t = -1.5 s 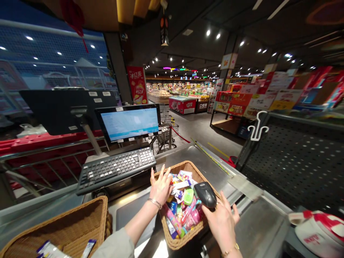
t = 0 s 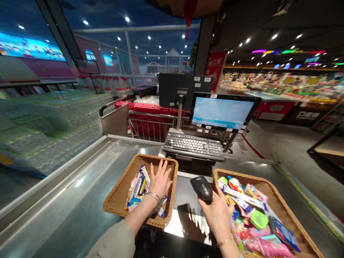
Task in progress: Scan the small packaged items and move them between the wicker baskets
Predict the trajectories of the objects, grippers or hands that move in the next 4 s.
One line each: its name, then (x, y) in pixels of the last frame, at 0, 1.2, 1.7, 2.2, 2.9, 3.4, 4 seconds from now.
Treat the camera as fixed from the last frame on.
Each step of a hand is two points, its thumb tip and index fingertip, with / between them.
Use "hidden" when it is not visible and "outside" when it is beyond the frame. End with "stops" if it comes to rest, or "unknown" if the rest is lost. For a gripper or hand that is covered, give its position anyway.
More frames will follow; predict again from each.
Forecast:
black barcode scanner: (202, 188) (186, 193) (188, 193) (189, 194) (191, 194) (194, 192) (201, 192)
pink and white candy egg: hidden hidden hidden hidden (152, 194) (158, 183) (176, 176)
left hand: (172, 179)/(172, 169) (154, 203)/(149, 191) (149, 213)/(147, 198) (155, 201)/(152, 196) (154, 204)/(155, 194) (161, 186)/(159, 180) (177, 181)/(176, 171)
right hand: (202, 198)/(204, 194) (187, 201)/(187, 197) (189, 202)/(190, 196) (190, 203)/(191, 196) (192, 204)/(193, 198) (196, 203)/(196, 195) (202, 202)/(203, 195)

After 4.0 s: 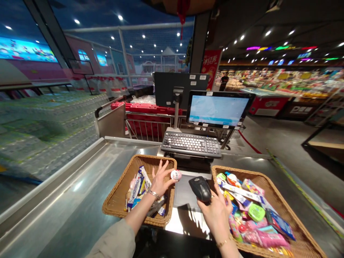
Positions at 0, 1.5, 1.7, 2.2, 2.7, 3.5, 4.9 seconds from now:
black barcode scanner: (200, 189) (195, 192) (195, 193) (194, 194) (193, 193) (193, 193) (190, 195)
left hand: (176, 180)/(174, 170) (172, 182)/(173, 172) (172, 181)/(172, 171) (172, 180)/(173, 170) (173, 179)/(174, 170) (173, 178)/(174, 168) (168, 175)/(170, 166)
right hand: (201, 198)/(202, 192) (199, 204)/(195, 192) (199, 204)/(194, 193) (200, 206)/(195, 194) (198, 206)/(193, 193) (198, 205)/(192, 196) (196, 208)/(191, 197)

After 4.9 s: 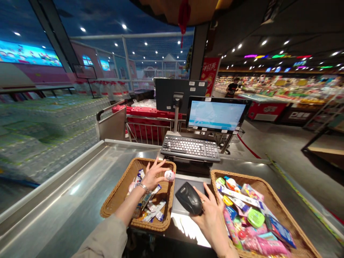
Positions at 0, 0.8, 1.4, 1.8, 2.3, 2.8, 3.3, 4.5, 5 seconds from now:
black barcode scanner: (189, 199) (188, 199) (191, 197) (190, 196) (190, 197) (193, 197) (195, 197) (195, 201) (195, 201)
right hand: (195, 212)/(190, 201) (193, 210)/(188, 198) (196, 208)/(192, 199) (195, 208)/(191, 202) (196, 208)/(190, 200) (200, 210)/(193, 194) (202, 210)/(196, 196) (201, 212)/(194, 201) (204, 214)/(198, 208)

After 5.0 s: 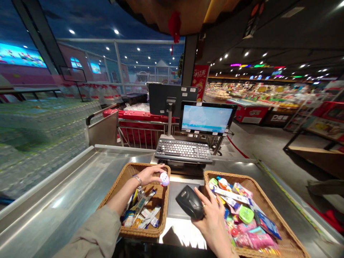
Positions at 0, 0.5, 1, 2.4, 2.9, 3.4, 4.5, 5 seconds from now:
pink and white candy egg: (164, 178) (166, 178) (167, 179) (166, 178) (166, 177) (167, 174) (169, 172) (170, 174)
left hand: (163, 182)/(165, 173) (164, 180)/(167, 173) (165, 181)/(168, 175) (164, 180)/(167, 173) (163, 178)/(166, 172) (164, 171)/(166, 169) (169, 170)/(169, 168) (169, 171)/(171, 170)
right hand: (199, 215)/(193, 209) (199, 212)/(193, 202) (198, 212)/(191, 199) (200, 214)/(193, 204) (199, 213)/(192, 199) (200, 214)/(193, 193) (201, 215)/(194, 200) (202, 215)/(195, 200)

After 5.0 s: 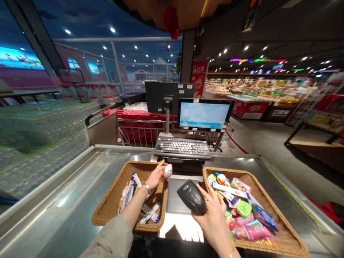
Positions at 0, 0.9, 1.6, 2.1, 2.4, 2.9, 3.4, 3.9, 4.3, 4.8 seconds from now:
black barcode scanner: (191, 197) (192, 198) (198, 198) (203, 198) (204, 198) (212, 197) (221, 199) (236, 205) (255, 213) (288, 236)
pink and white candy egg: (168, 171) (170, 171) (173, 168) (177, 167) (180, 167) (186, 168) (195, 170) (208, 173) (220, 181) (235, 198)
left hand: (166, 168)/(169, 167) (167, 168)/(171, 161) (168, 161)/(178, 161) (175, 164)/(181, 160) (178, 164)/(183, 163) (188, 173)/(188, 163) (196, 175)/(197, 164) (210, 180)/(211, 168) (221, 188)/(223, 175) (237, 205)/(241, 191)
right hand: (198, 209)/(192, 195) (199, 210)/(192, 192) (206, 209)/(199, 194) (210, 210)/(203, 192) (211, 210)/(205, 190) (214, 207)/(213, 194) (221, 208)/(223, 197) (229, 211)/(237, 202) (248, 216)/(260, 209) (281, 237)/(290, 231)

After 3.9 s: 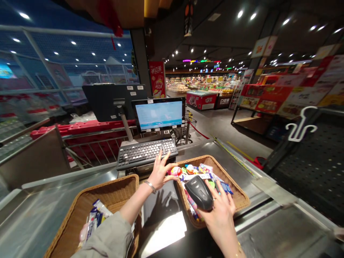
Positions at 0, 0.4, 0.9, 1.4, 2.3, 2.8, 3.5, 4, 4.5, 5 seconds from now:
black barcode scanner: (199, 193) (213, 193) (235, 201) (237, 203) (194, 184) (165, 186) (155, 192) (154, 194) (158, 194) (162, 194)
pink and white candy egg: (176, 171) (187, 174) (201, 184) (201, 202) stops
candy egg with blue and orange wrapper: hidden hidden hidden hidden hidden hidden outside outside outside (118, 225)
left hand: (177, 178)/(176, 165) (187, 181)/(188, 168) (202, 191)/(203, 177) (206, 197)/(208, 179) (163, 189)/(162, 170) (123, 204)/(121, 187) (104, 236)/(108, 221) (114, 245)/(100, 244) (111, 255)/(105, 243) (115, 233)/(122, 219)
right hand: (195, 201)/(200, 189) (208, 199)/(216, 188) (231, 204)/(235, 196) (234, 209)/(240, 199) (190, 191)/(195, 186) (164, 196)/(166, 188) (154, 201)/(157, 194) (153, 203)/(156, 196) (158, 202)/(161, 194) (162, 203)/(165, 192)

